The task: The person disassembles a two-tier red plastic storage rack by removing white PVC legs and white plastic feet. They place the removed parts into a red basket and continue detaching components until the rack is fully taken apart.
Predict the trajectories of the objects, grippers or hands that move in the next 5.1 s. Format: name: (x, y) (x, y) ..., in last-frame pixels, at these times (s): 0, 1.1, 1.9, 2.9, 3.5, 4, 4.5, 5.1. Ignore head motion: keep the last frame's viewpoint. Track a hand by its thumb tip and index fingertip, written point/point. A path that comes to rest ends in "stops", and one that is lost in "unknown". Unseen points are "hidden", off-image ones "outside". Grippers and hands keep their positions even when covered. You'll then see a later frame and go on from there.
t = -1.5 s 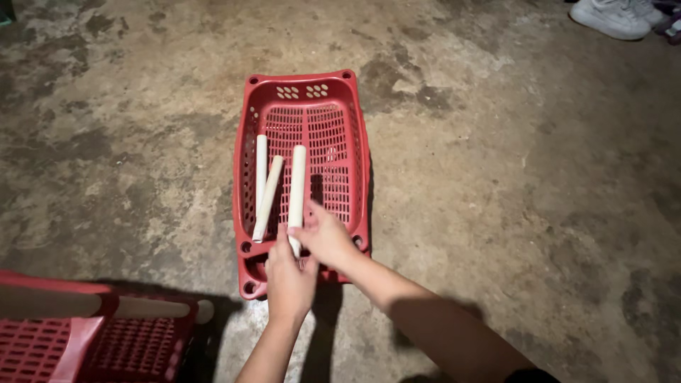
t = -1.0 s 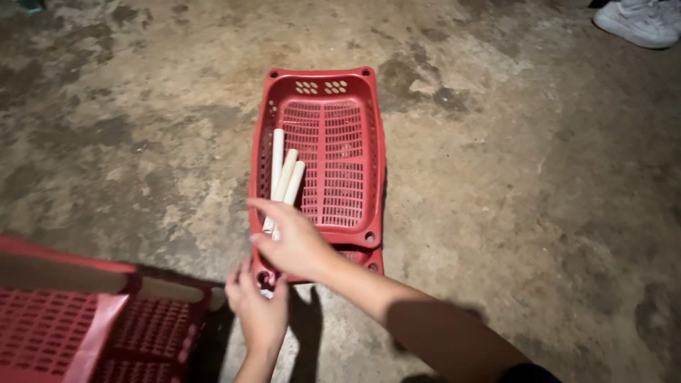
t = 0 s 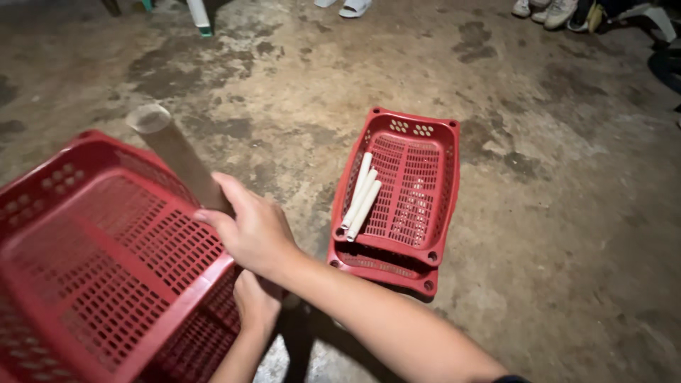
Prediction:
white PVC pipe leg: (189, 170) (80, 177) (119, 175) (144, 155) (157, 155) (157, 149) (146, 163) (136, 166)
red plastic basket tray: (106, 255) (131, 223) (134, 217) (141, 212) (136, 203) (138, 200) (130, 210) (128, 214)
red rack base with white legs: (202, 340) (117, 371) (118, 363) (141, 345) (144, 333) (150, 328) (152, 335) (159, 336)
left hand: (277, 262)/(267, 267) (208, 293)/(210, 293) (212, 294)/(214, 281) (229, 285)/(227, 291) (231, 275)/(226, 272) (246, 272)/(231, 277) (236, 271)/(223, 275) (236, 275)/(224, 278)
right hand: (200, 214)/(209, 177) outside/(51, 226) (42, 210)/(100, 209) (75, 159)/(109, 166) (98, 197)/(156, 152) (122, 198)/(138, 204) (107, 254)/(161, 205) (132, 242)/(153, 206)

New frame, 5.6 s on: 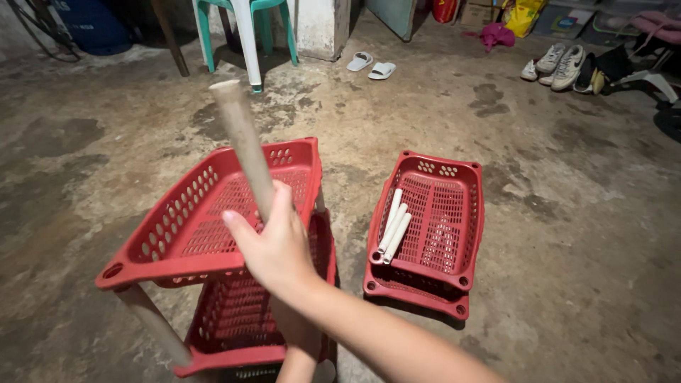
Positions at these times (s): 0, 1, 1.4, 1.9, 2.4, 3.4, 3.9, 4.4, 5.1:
white PVC pipe leg: (255, 172) (260, 194) (271, 181) (289, 184) (282, 184) (377, 221) (417, 240) stops
red plastic basket tray: (221, 218) (222, 229) (222, 218) (232, 229) (225, 237) (236, 236) (236, 236) (236, 236) (234, 259)
red rack base with white legs: (245, 317) (243, 324) (237, 313) (245, 325) (245, 335) (331, 258) stops
left hand: (303, 273)/(297, 266) (308, 280)/(297, 287) (304, 276)/(295, 282) (316, 288)/(298, 288) (313, 302)/(302, 318) (405, 276)/(395, 269) (426, 273)/(415, 270) (424, 258)/(403, 229) (315, 307)/(309, 286)
right hand: (230, 216)/(264, 186) (235, 208)/(251, 221) (263, 217)/(284, 192) (272, 207)/(273, 211) (295, 223)/(281, 204) (387, 236)/(390, 225) (424, 257)/(425, 244) (424, 247)/(432, 224) (341, 311)/(319, 277)

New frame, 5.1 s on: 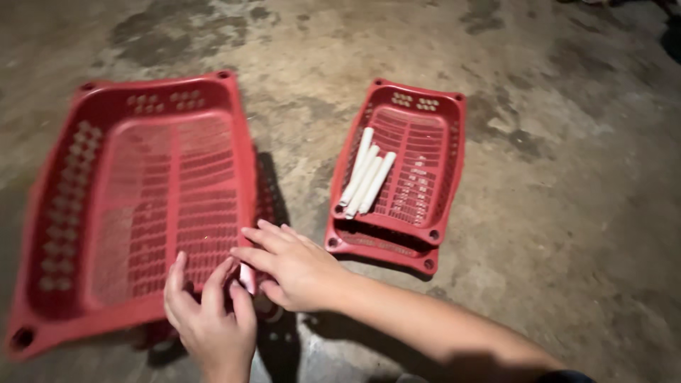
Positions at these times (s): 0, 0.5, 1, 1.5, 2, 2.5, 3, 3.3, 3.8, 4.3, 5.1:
red plastic basket tray: (160, 213) (180, 197) (152, 180) (157, 178) (163, 196) (165, 209) (181, 211) (163, 192) (150, 198) (139, 218) (153, 209)
red rack base with white legs: (264, 207) (197, 307) (121, 310) (124, 314) (132, 325) (194, 297) (208, 291) (171, 286) (168, 290) (148, 325) (153, 314)
left hand: (236, 283)/(225, 261) (272, 302)/(254, 300) (183, 286)/(171, 274) (197, 289)/(176, 280) (202, 309)/(182, 305) (122, 341)/(98, 337) (147, 298)/(80, 315) (157, 294)/(133, 276) (276, 251)/(281, 241) (233, 307)/(237, 292) (270, 292)/(260, 286)
right hand: (269, 286)/(239, 248) (241, 281)/(236, 274) (163, 311)/(147, 273) (160, 332)/(158, 298) (167, 355)/(134, 310) (176, 268)/(183, 266) (245, 243)/(250, 241) (189, 272)/(202, 260) (254, 261)/(251, 249) (218, 333)/(215, 317) (224, 313)/(230, 306)

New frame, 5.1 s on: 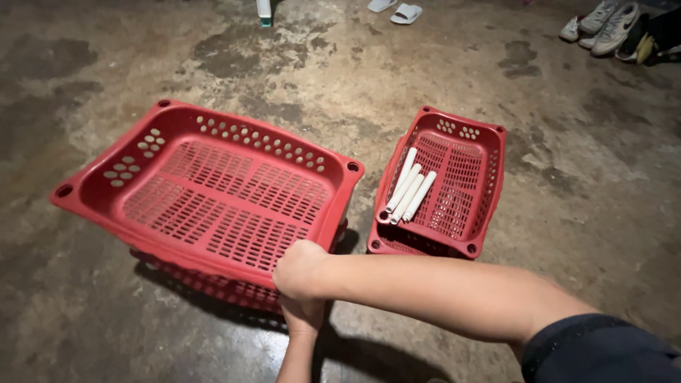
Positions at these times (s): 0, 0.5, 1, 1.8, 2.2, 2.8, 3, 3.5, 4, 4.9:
red plastic basket tray: (218, 197) (218, 201) (218, 201) (222, 189) (231, 180) (232, 189) (239, 188) (227, 189) (221, 179) (234, 197)
red rack base with white legs: (218, 285) (218, 286) (218, 284) (224, 275) (222, 262) (283, 283) (257, 293) (240, 300) (238, 281) (280, 286)
left hand: (322, 282)/(312, 276) (324, 279)/(310, 269) (330, 278)/(314, 268) (322, 271)/(313, 263) (304, 264)/(289, 251) (260, 291)/(253, 273) (200, 290)/(182, 276) (321, 269)/(308, 258) (318, 270)/(312, 264) (259, 320)/(240, 294)
right hand: (293, 286)/(296, 283) (312, 297)/(299, 279) (321, 299)/(306, 282) (306, 292)/(295, 271) (295, 281)/(278, 253) (298, 238)/(299, 236) (285, 271)/(282, 252) (300, 270)/(301, 260) (317, 279)/(303, 249) (284, 248)/(289, 244)

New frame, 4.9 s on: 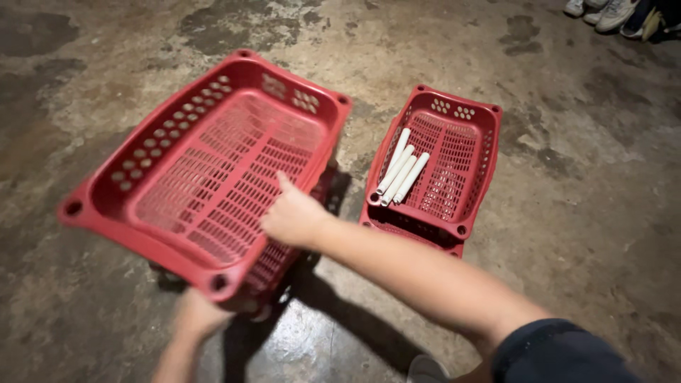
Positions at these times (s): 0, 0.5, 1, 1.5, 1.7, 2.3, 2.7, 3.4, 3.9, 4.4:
red plastic basket tray: (223, 176) (226, 185) (205, 205) (201, 190) (193, 192) (195, 189) (203, 192) (208, 189) (185, 194) (215, 182)
red rack base with white legs: (271, 264) (250, 265) (234, 292) (220, 279) (214, 285) (209, 284) (208, 282) (209, 278) (211, 282) (225, 271)
left hand: (251, 297)/(231, 272) (223, 278)/(171, 297) (351, 251)/(353, 235) (332, 284)/(333, 257) (330, 287)/(331, 263) (336, 274)/(336, 255) (339, 269)/(340, 254) (344, 261)/(341, 243) (343, 261)/(334, 240) (268, 283)/(266, 280)
right hand: (274, 227)/(279, 222) (313, 230)/(313, 216) (313, 257)/(314, 252) (315, 284)/(311, 258) (305, 271)/(300, 260) (326, 275)/(314, 264) (332, 275)/(312, 259) (337, 273)/(318, 256) (324, 271)/(309, 244) (362, 228)/(347, 213)

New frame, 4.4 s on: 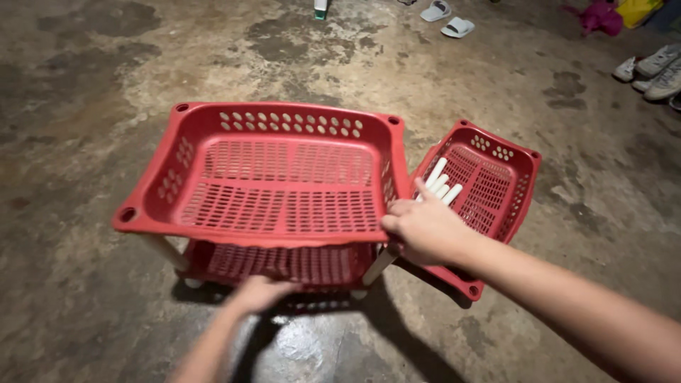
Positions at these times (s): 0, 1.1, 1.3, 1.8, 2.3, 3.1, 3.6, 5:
red plastic basket tray: (277, 181) (305, 193) (296, 210) (291, 207) (297, 229) (309, 220) (348, 121) (495, 191)
red rack base with white legs: (282, 262) (286, 291) (282, 315) (239, 321) (292, 263) stops
left hand: (297, 285)/(294, 282) (240, 320)/(244, 279) (190, 276)/(173, 240) (192, 231)/(188, 212) (201, 243)/(193, 216) (244, 232)/(234, 198) (248, 156)/(253, 142) (425, 204)/(410, 202)
right hand: (403, 248)/(391, 230) (265, 258)/(272, 256) (287, 292)/(290, 287) (316, 331)/(287, 300) (187, 303)/(217, 242) (212, 308)/(238, 275) (402, 207)/(419, 164) (545, 238)/(570, 221)

